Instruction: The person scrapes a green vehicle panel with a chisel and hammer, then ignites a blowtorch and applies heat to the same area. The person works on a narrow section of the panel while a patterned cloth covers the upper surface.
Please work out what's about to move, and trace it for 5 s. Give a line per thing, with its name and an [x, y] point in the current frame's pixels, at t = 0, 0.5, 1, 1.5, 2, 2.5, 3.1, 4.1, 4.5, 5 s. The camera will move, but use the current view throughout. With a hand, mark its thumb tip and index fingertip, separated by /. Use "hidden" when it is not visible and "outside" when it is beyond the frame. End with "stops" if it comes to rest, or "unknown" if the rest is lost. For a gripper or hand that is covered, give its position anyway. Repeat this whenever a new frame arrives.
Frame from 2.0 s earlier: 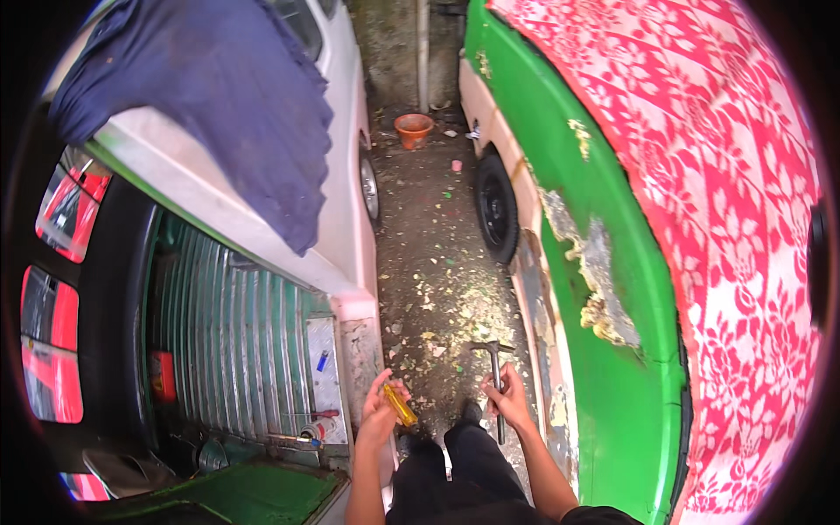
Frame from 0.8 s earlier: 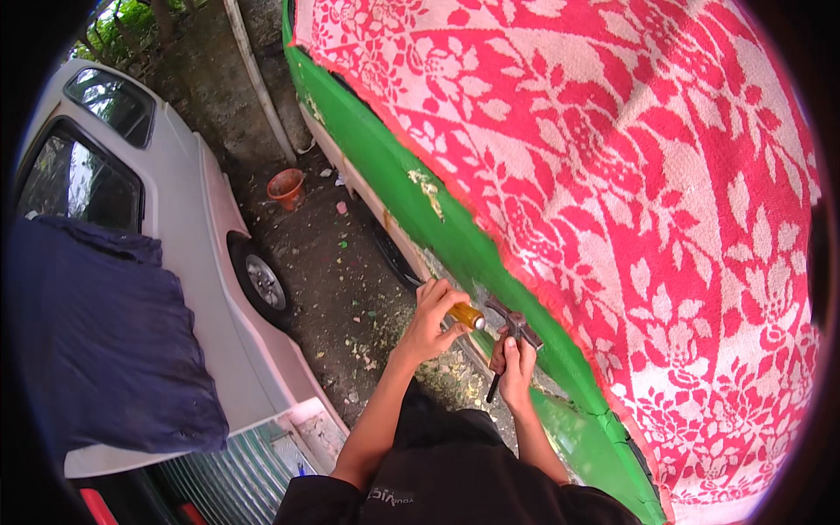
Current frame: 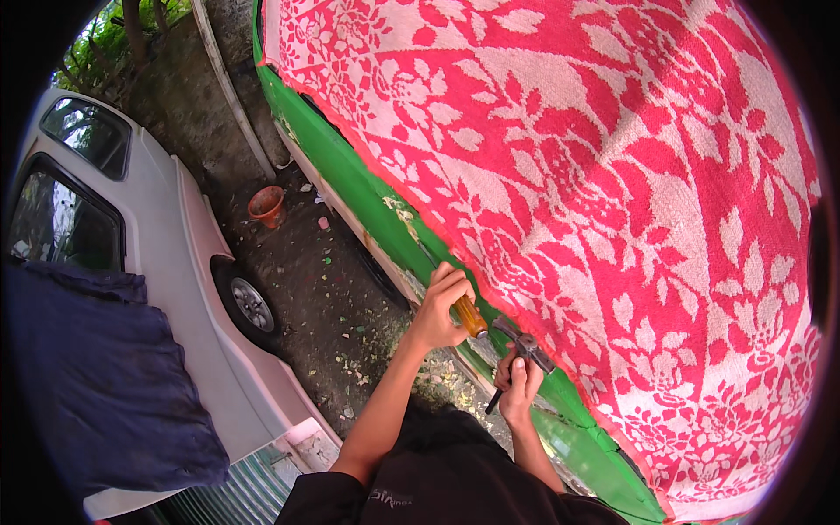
amber-handled chisel: [465, 308] [463, 301] [453, 305] [447, 306] [436, 281] [459, 314] [437, 306] stops
metal hammer: [521, 350] [503, 370] [509, 393] [506, 384] [483, 349] [534, 375] [464, 372] [471, 391] [451, 382] [466, 433]
left hand: [477, 309]/[462, 307] [481, 281]/[461, 294] [470, 283]/[451, 297] [463, 284]/[446, 295] [452, 272]/[433, 283] [473, 293]/[456, 303] [456, 285]/[438, 297] [454, 291]/[436, 303] [447, 283]/[428, 299] [450, 286]/[431, 300]
right hand: [518, 358]/[508, 345] [492, 378]/[497, 364] [494, 395]/[498, 384] [488, 386]/[491, 376] [484, 369]/[487, 364] [514, 379]/[514, 376] [470, 390]/[474, 370] [470, 394]/[469, 379] [457, 394]/[460, 381] [453, 403]/[458, 393]

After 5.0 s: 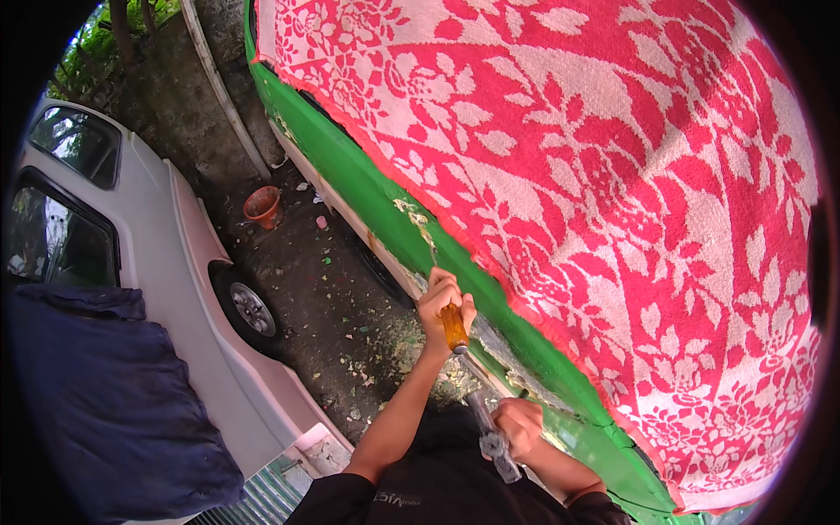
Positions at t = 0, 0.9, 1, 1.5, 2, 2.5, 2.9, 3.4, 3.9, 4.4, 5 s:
amber-handled chisel: [450, 319] [440, 322] [445, 321] [431, 318] [430, 318] [436, 312] [435, 311] [446, 309] [457, 304] [458, 328] [445, 324]
metal hammer: [493, 444] [475, 420] [472, 416] [457, 419] [429, 393] [446, 386] [478, 438] [508, 432] [534, 413] [518, 397] [486, 441]
left hand: [468, 294]/[450, 308] [461, 294]/[443, 309] [463, 292]/[446, 308] [452, 290]/[433, 306] [450, 290]/[430, 307] [454, 287]/[436, 303] [457, 283]/[439, 299] [465, 284]/[447, 300] [471, 280]/[455, 295] [473, 300]/[456, 315] [464, 298]/[445, 312]
right hand: [478, 414]/[484, 404] [470, 420]/[474, 403] [468, 418]/[473, 400] [462, 422]/[464, 403] [444, 415]/[441, 398] [453, 408]/[460, 388] [477, 419]/[477, 403] [487, 409]/[497, 396] [505, 397]/[511, 382] [500, 399]/[507, 389] [476, 416]/[485, 407]

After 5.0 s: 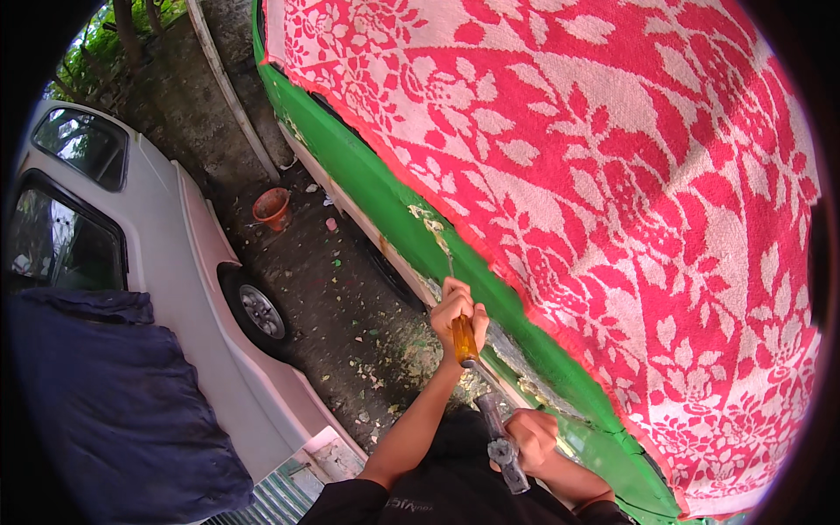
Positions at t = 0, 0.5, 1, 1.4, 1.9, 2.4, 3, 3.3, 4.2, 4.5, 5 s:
metal hammer: [501, 449] [471, 453] [485, 445] [498, 446] [487, 414] [492, 399] [520, 401] [526, 405] [470, 438] [477, 401] [490, 404]
right hand: [492, 424]/[502, 415] [472, 431]/[475, 417] [484, 419]/[485, 407] [489, 422]/[494, 412] [488, 415]/[495, 404] [496, 412]/[502, 403] [510, 407]/[517, 394] [511, 411]/[518, 404] [475, 428]/[478, 415] [484, 419]/[486, 407] [488, 415]/[497, 408]

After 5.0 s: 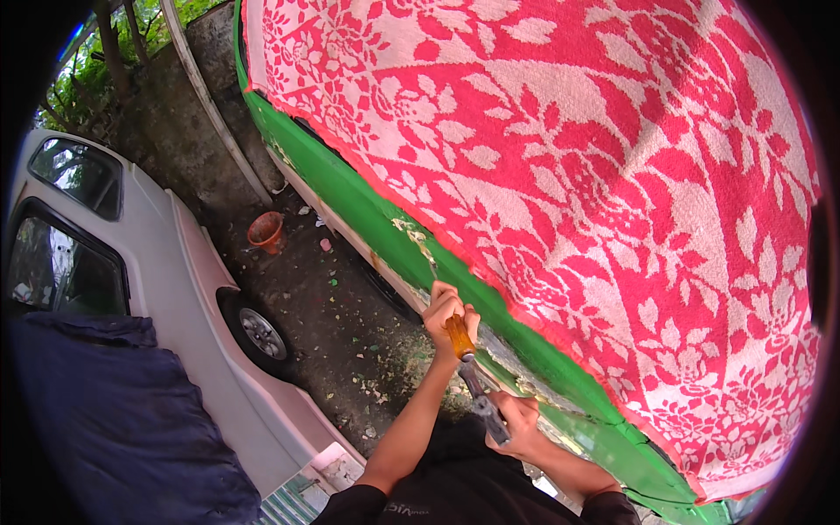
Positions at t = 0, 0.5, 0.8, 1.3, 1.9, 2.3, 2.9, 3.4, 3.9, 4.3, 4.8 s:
amber-handled chisel: [455, 328] [454, 344] [449, 340] [443, 329] [448, 329] [452, 327] [458, 333] [444, 328] [453, 324] [435, 325] [433, 332]
metal hammer: [483, 404] [499, 407] [496, 412] [482, 433] [481, 426] [480, 420] [504, 409] [490, 413] [472, 398] [481, 398] [486, 412]
left hand: [467, 307]/[449, 320] [468, 315]/[452, 329] [462, 311]/[447, 325] [459, 299]/[446, 316] [460, 299]/[446, 318] [463, 296]/[447, 313] [470, 307]/[455, 321] [458, 301]/[442, 317] [464, 298]/[449, 313] [453, 295]/[437, 309] [449, 302]/[436, 318]
right hand: [483, 416]/[490, 408] [497, 414]/[494, 397] [489, 417]/[492, 405] [479, 422]/[483, 409] [482, 427]/[485, 414] [480, 413]/[481, 399] [499, 414]/[500, 401] [492, 418]/[488, 402] [479, 412]/[481, 400] [485, 409]/[482, 394] [485, 418]/[480, 402]

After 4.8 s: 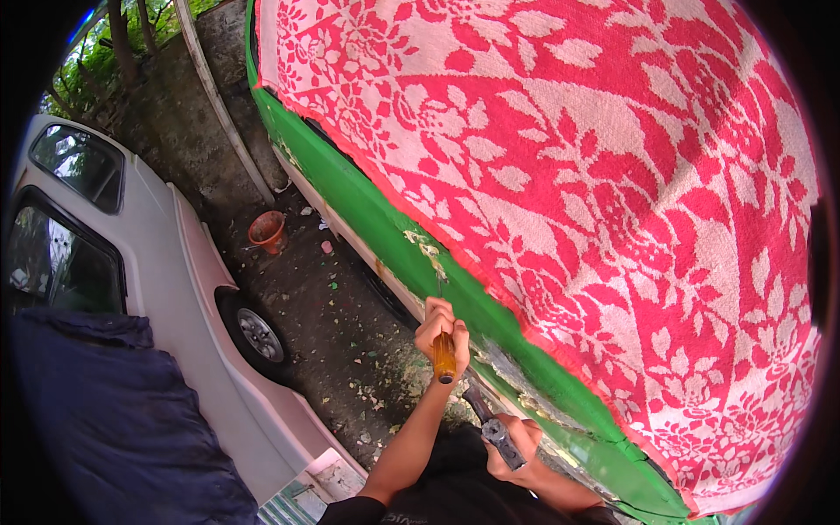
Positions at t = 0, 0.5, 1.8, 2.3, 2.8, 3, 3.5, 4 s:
amber-handled chisel: [442, 349] [435, 338] [465, 352] [468, 352] [459, 356] [460, 353] [457, 351] [461, 357]
metal hammer: [493, 430] [487, 418] [526, 393] [525, 395] [498, 429] [476, 423] [478, 419] [480, 437]
left hand: [459, 319]/[446, 334] [451, 312]/[438, 329] [486, 320]/[465, 341] [481, 322]/[464, 341] [472, 324]/[454, 342] [471, 323]/[453, 340] [470, 322]/[450, 339] [475, 327]/[457, 345]
right hand: [492, 435]/[489, 421] [478, 425]/[486, 416] [520, 411]/[518, 404] [518, 416]/[515, 414] [502, 435]/[499, 428] [485, 441]/[490, 429] [489, 430]/[489, 414] [482, 443]/[481, 430]

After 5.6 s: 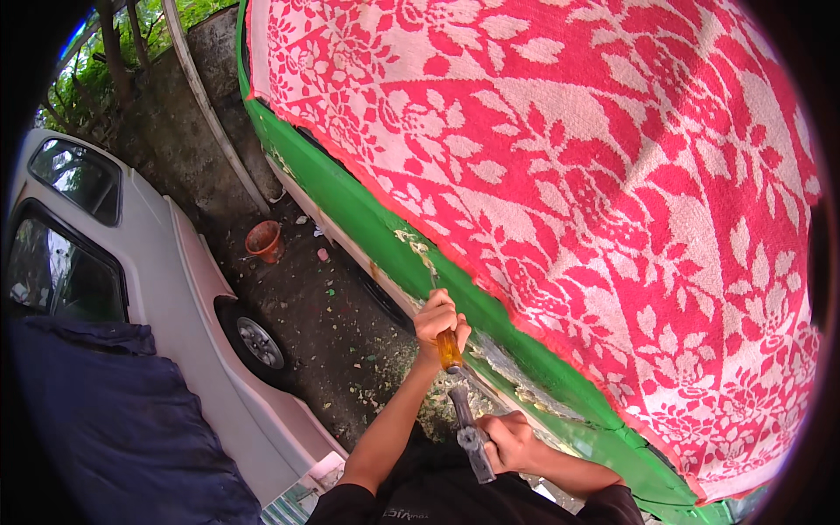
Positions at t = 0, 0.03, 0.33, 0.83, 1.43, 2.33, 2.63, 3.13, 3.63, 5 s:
amber-handled chisel: [446, 343] [448, 341] [451, 345] [452, 349] [437, 349] [424, 341] [424, 343] [431, 342] [443, 341] [460, 351]
metal hammer: [470, 437] [464, 412] [477, 418] [458, 424] [458, 437] [448, 415] [457, 437] [459, 447] [479, 440] [482, 418]
left hand: [460, 317]/[441, 328] [459, 315]/[441, 327] [463, 319]/[443, 331] [467, 327]/[447, 334] [456, 331]/[435, 335] [447, 323]/[425, 327] [446, 323]/[427, 326] [449, 322]/[429, 327] [459, 323]/[440, 328] [473, 332]/[453, 340]
right hand: [471, 436]/[475, 427] [470, 427]/[473, 418] [474, 428]/[472, 416] [465, 433]/[465, 421] [458, 435]/[467, 421] [454, 430]/[462, 417] [459, 433]/[466, 421] [458, 438]/[466, 424] [476, 432]/[481, 421] [483, 425]/[486, 417]

